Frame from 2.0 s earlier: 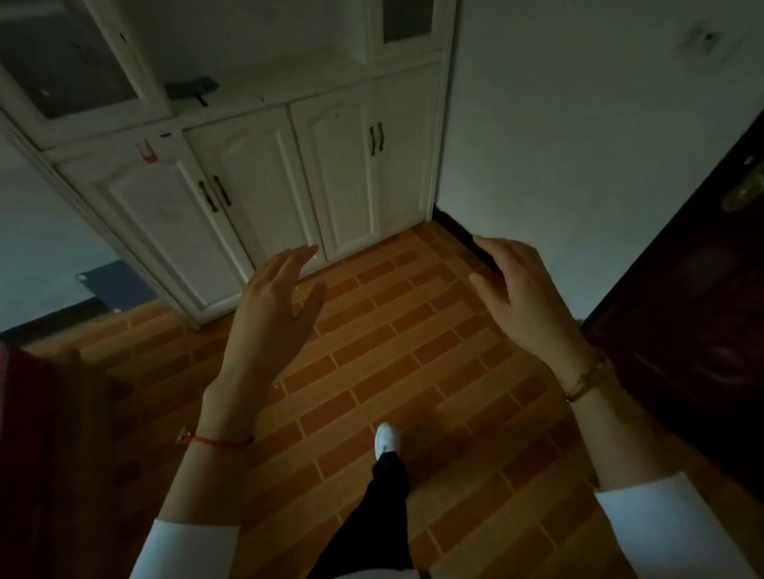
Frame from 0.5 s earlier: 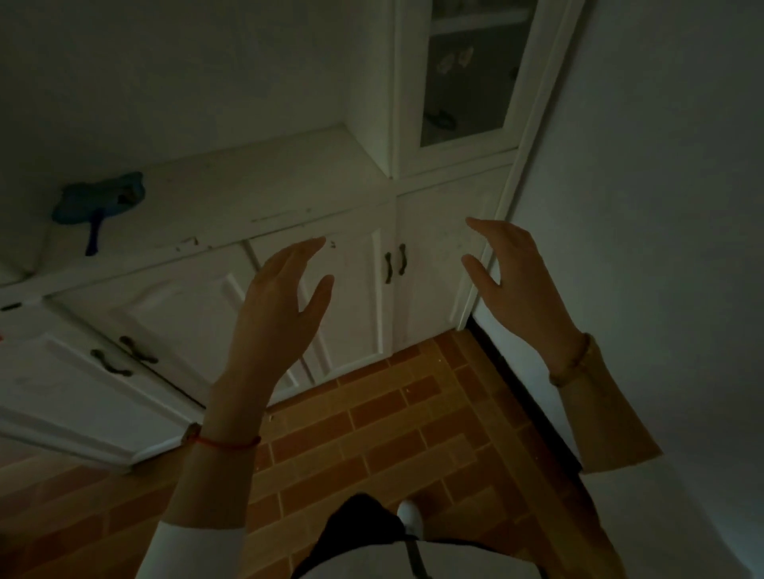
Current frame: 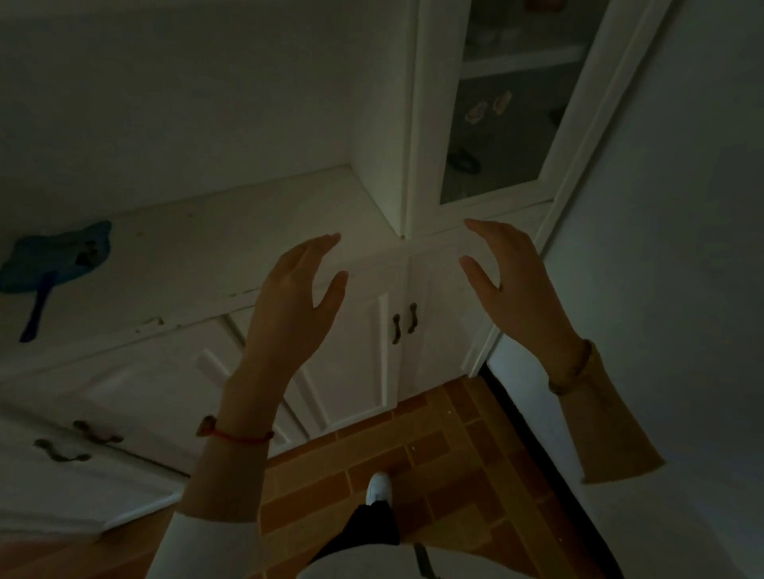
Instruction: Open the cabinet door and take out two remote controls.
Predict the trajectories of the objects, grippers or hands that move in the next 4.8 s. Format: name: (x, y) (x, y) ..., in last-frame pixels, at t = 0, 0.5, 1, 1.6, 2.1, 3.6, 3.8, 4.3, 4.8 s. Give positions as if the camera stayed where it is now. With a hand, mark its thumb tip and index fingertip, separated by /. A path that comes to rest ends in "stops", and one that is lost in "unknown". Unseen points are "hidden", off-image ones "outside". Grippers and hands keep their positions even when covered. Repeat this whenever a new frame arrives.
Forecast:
white glass-paneled cabinet door: (513, 101) (513, 101) (513, 101) outside outside outside outside outside outside
left hand: (343, 273)/(336, 235) (360, 123)/(355, 87) outside outside outside outside outside outside outside
right hand: (465, 258)/(469, 223) (460, 114)/(467, 82) outside outside outside unknown

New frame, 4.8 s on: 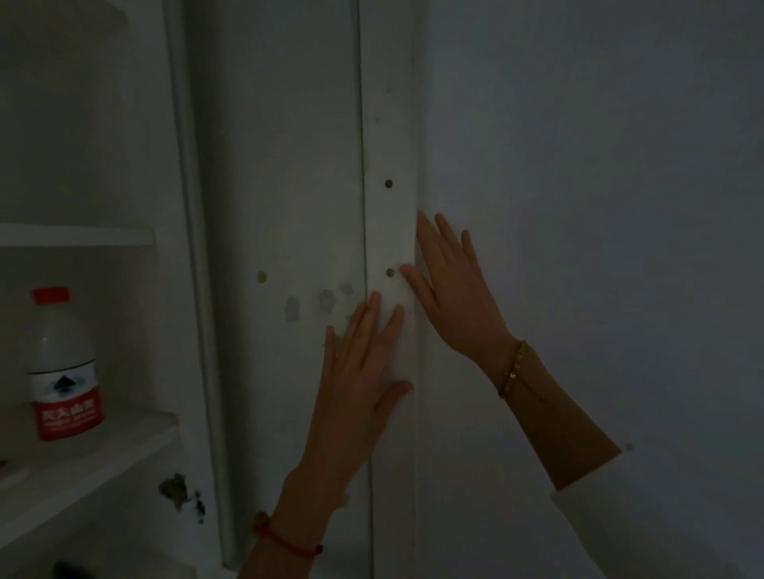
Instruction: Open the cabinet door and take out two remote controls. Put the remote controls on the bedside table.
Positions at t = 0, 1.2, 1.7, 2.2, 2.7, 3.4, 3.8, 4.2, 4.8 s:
white glass-paneled cabinet door: (298, 269) (230, 346) (230, 346) (230, 346) (230, 346) (230, 346) (230, 346) hidden hidden
white remote with colored buttons: outside outside outside outside outside (2, 496) outside outside hidden
left hand: (413, 375)/(395, 308) (9, 444)/outside outside outside outside outside outside unknown
right hand: (406, 263)/(420, 217) (128, 346)/(128, 302) outside outside outside outside outside outside unknown

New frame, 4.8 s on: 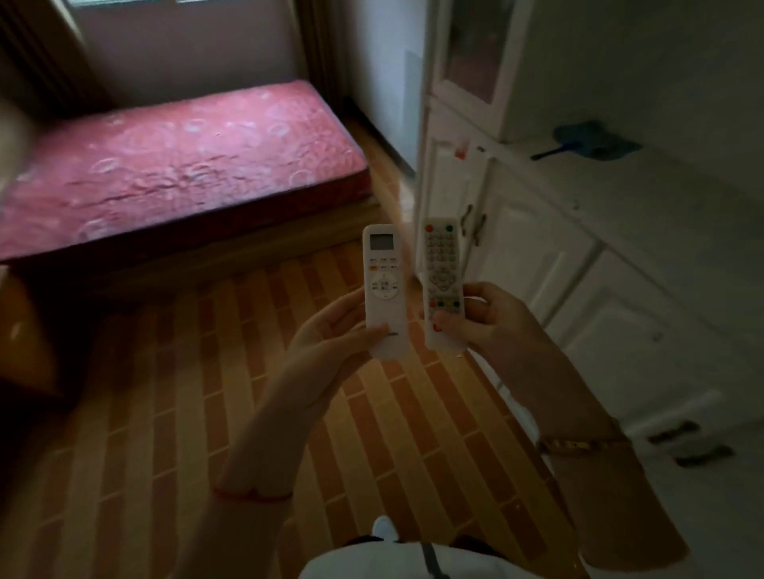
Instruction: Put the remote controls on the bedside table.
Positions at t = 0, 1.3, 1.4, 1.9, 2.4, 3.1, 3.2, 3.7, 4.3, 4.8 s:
white remote with display screen: (384, 290) (14, 173) outside outside outside outside outside outside outside outside
white remote with colored buttons: (443, 283) (55, 161) (33, 161) outside outside outside outside outside outside outside
left hand: (383, 335)/(381, 292) (33, 179)/(15, 179) (14, 180)/outside outside outside outside outside outside outside outside
right hand: (436, 316)/(443, 294) (64, 169)/(66, 168) (42, 169)/(44, 168) outside outside outside outside outside outside outside

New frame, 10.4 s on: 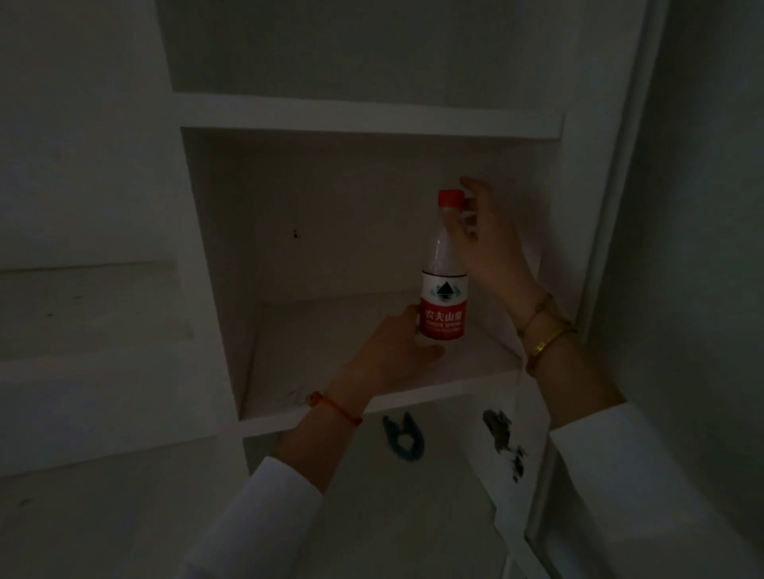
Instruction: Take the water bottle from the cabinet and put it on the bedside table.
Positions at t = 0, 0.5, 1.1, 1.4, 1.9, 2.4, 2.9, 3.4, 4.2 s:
water bottle with red cap and label: (445, 272) (450, 267) (450, 291) (428, 365) outside outside hidden hidden hidden
left hand: (445, 346)/(426, 307) (442, 342)/(424, 301) (421, 405)/(410, 358) (410, 505)/(395, 456) outside unknown
right hand: (447, 209)/(462, 178) (454, 192)/(464, 171) (479, 194)/(492, 166) (459, 267)/(467, 225) outside/(328, 487) unknown

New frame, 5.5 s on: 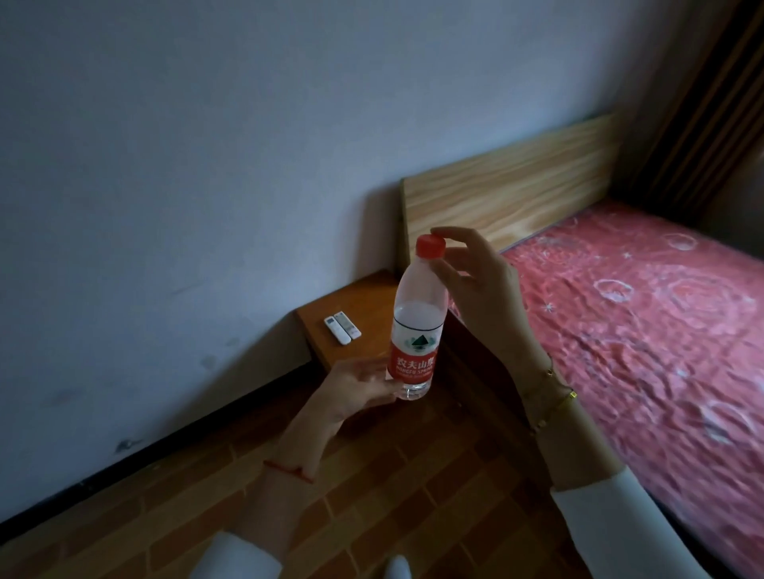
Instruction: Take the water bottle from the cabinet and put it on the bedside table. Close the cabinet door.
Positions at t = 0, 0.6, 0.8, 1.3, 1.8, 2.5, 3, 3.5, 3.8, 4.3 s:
water bottle with red cap and label: (419, 319) (412, 203) (405, 190) (378, 223) (367, 267) (373, 271) stops
left hand: (406, 385)/(404, 358) (407, 267)/(394, 261) (402, 249)/(387, 249) (380, 271)/(372, 268) (370, 302)/(361, 303) (362, 300)/(354, 298) (342, 249)/(329, 241) (334, 238)/(319, 230) (331, 248)/(310, 244) (344, 338)/(312, 349)
right hand: (434, 260)/(437, 231) (410, 185)/(407, 170) (401, 179)/(397, 168) (375, 220)/(372, 212) (364, 267)/(361, 260) (372, 277)/(364, 268) (373, 226)/(366, 217) (372, 211)/(362, 201) (357, 211)/(342, 202) (326, 272)/(303, 273)

